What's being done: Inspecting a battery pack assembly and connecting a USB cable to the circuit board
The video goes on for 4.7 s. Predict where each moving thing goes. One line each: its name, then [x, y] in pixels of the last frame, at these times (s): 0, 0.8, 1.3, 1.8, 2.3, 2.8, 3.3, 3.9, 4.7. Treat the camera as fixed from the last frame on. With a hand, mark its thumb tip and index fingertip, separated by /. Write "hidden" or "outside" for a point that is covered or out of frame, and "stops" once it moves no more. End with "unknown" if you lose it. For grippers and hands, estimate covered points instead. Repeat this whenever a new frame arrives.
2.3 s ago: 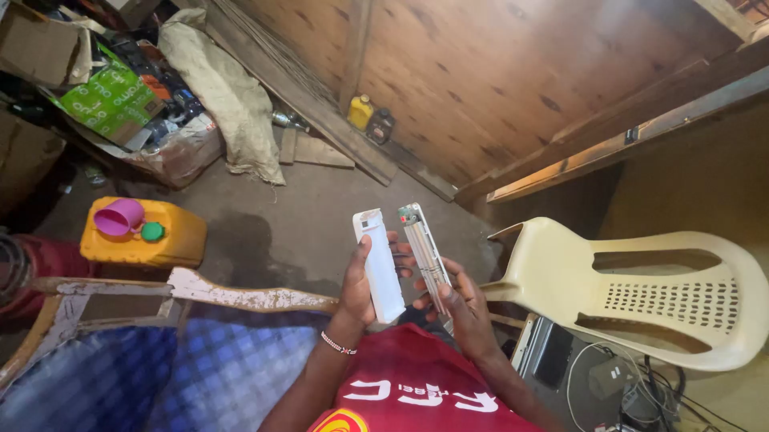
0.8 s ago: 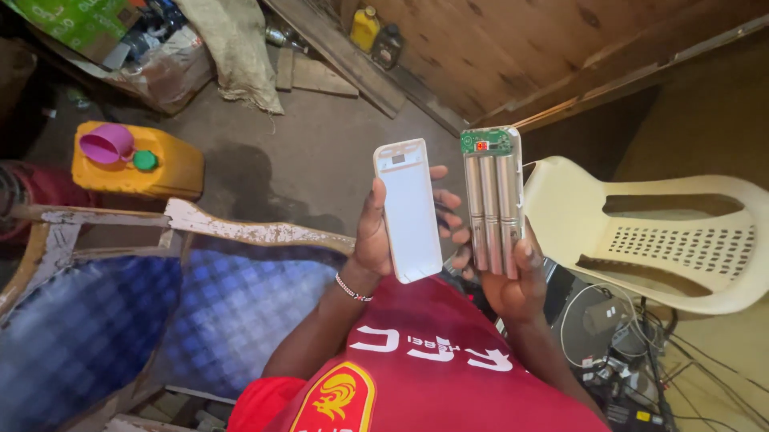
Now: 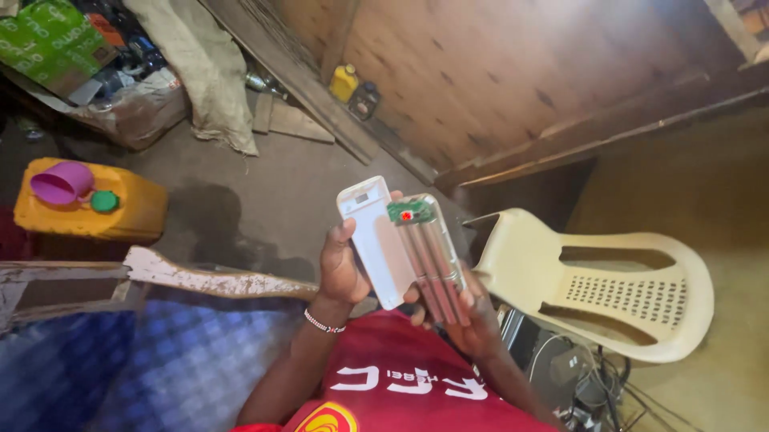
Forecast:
white plastic power bank cover: [375, 244] [369, 229] [407, 280] [472, 237] [479, 252] [470, 262] [477, 272] [572, 298] outside
battery pack with green circuit board: [429, 259] [425, 234] [430, 235] [426, 246] [420, 248] [418, 243] [426, 254] [447, 262] [488, 289]
left hand: [353, 224]/[393, 194] [385, 213]/[394, 196] [417, 238]/[433, 240] [435, 245]/[445, 264] [435, 241]/[440, 249] [428, 237]/[428, 254] [439, 246]/[438, 270] [466, 260]/[470, 263] [498, 292]/[492, 292]
right hand: [471, 297]/[435, 270] [456, 266]/[423, 244] [466, 266]/[420, 238] [460, 269]/[428, 258] [451, 271]/[433, 268] [448, 279]/[432, 268] [437, 283]/[422, 287] [554, 317]/[545, 314] outside

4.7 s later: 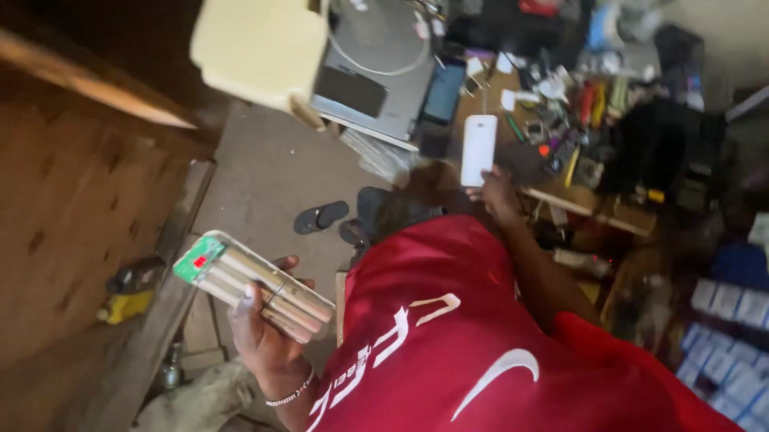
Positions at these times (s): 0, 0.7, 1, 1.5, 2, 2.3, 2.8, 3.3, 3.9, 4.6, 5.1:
white plastic power bank cover: [478, 150] [497, 131] [496, 105] [488, 119] stops
battery pack with green circuit board: [255, 287] [244, 306] [238, 318] [247, 316] [273, 342] [272, 355] [284, 341] [292, 327] [297, 313] [304, 281] [334, 227]
left hand: [251, 288]/[263, 261] [239, 310]/[253, 283] [231, 322]/[244, 292] [261, 310]/[255, 288] [289, 331]/[294, 332] [283, 342]/[293, 352] [293, 333]/[303, 343] [304, 322]/[311, 330] [308, 300]/[314, 322] [314, 270]/[319, 289] [343, 221]/[341, 242]
right hand: [481, 172]/[483, 170] [496, 150]/[500, 145] [503, 149]/[507, 145] [380, 134]/[380, 133] [241, 325]/[203, 296] [248, 335]/[208, 315] [263, 314]/[233, 290] [276, 300]/[249, 277] [265, 275]/[242, 269] [270, 233]/[252, 226] [310, 169]/[295, 164]

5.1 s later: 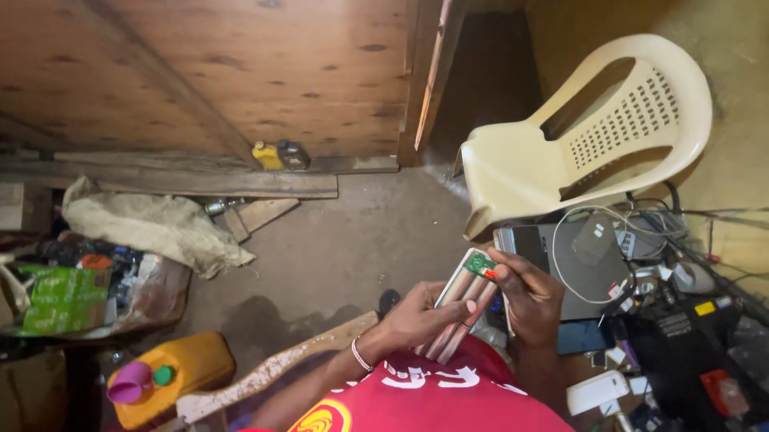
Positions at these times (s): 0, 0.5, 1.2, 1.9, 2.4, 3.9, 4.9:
battery pack with green circuit board: [460, 306] [473, 300] [485, 311] [490, 315] [497, 318] [562, 320] [425, 189]
left hand: [471, 311]/[453, 318] [480, 290]/[482, 274] [486, 283]/[492, 243] [490, 284]/[488, 249] [504, 285]/[500, 249] [597, 297]/[604, 257] [435, 153]/[453, 126]
right hand: [495, 267]/[491, 254] [504, 263]/[504, 240] [513, 275]/[509, 250] [503, 277]/[486, 244] [512, 272]/[489, 249] [606, 286]/[598, 275] [459, 150]/[461, 151]

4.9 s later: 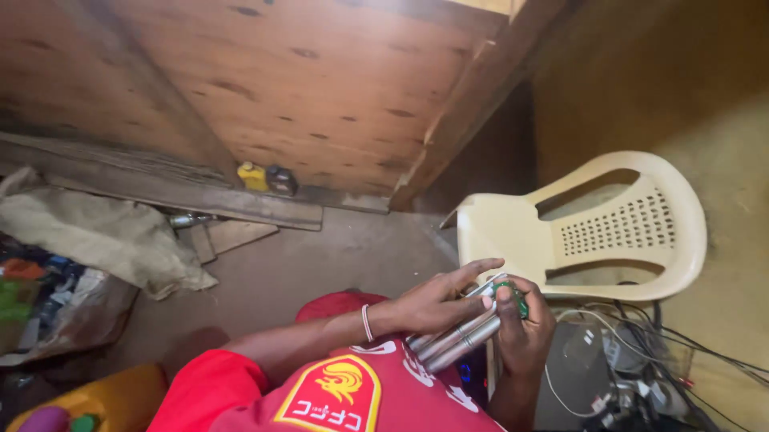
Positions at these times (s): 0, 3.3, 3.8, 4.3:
battery pack with green circuit board: [465, 326] [492, 359] stops
right hand: [506, 291]/[503, 283] [531, 317]/[519, 315] stops

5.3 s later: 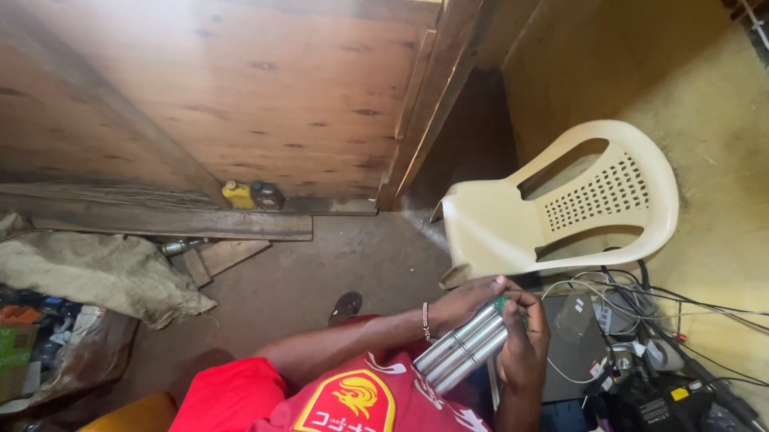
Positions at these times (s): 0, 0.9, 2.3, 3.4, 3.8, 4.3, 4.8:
battery pack with green circuit board: [469, 343] [450, 338] [455, 350] [452, 348] [457, 356] [459, 358] [455, 349]
left hand: [503, 279]/[520, 295] [478, 281]/[500, 291] [484, 289]/[498, 305] [482, 289]/[498, 303] [500, 312]/[511, 305] [502, 318]/[511, 306] [494, 304]/[505, 289]
right hand: [509, 304]/[506, 296] [499, 296]/[494, 285] [512, 326]/[509, 311] [491, 315]/[490, 293] [512, 323]/[505, 317] [513, 323]/[507, 320] [491, 321]/[499, 295]

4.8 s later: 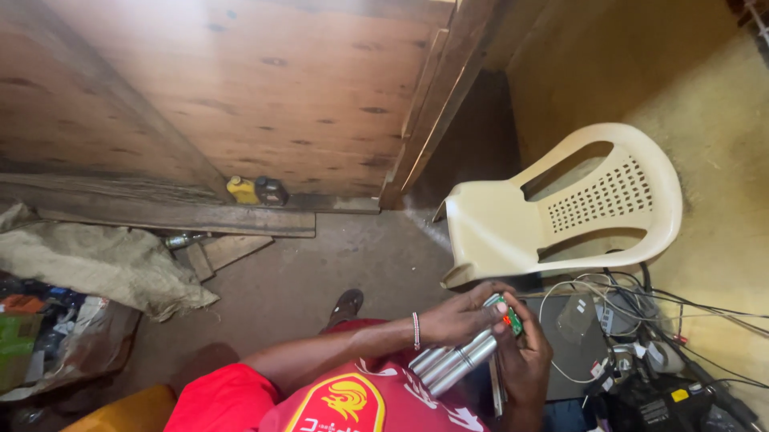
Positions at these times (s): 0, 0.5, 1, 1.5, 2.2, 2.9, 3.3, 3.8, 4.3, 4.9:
battery pack with green circuit board: [464, 350] [464, 352] [491, 360] [508, 360] [498, 350] [498, 325] [504, 317] [504, 320] [451, 301] [417, 305]
left hand: [504, 307]/[514, 292] [506, 309]/[516, 290] [537, 321]/[555, 311] [562, 325]/[579, 317] [548, 314]/[566, 302] [546, 281]/[559, 272] [545, 277]/[551, 277] [542, 274]/[550, 266] [470, 247]/[480, 235] [439, 256]/[443, 252]
right hand: [500, 323]/[509, 298] [504, 320]/[507, 298] [536, 336]/[542, 319] [555, 340]/[563, 322] [546, 324]/[553, 308] [545, 290]/[546, 277] [545, 289]/[542, 278] [550, 286]/[547, 273] [482, 259]/[487, 244] [456, 267]/[460, 252]

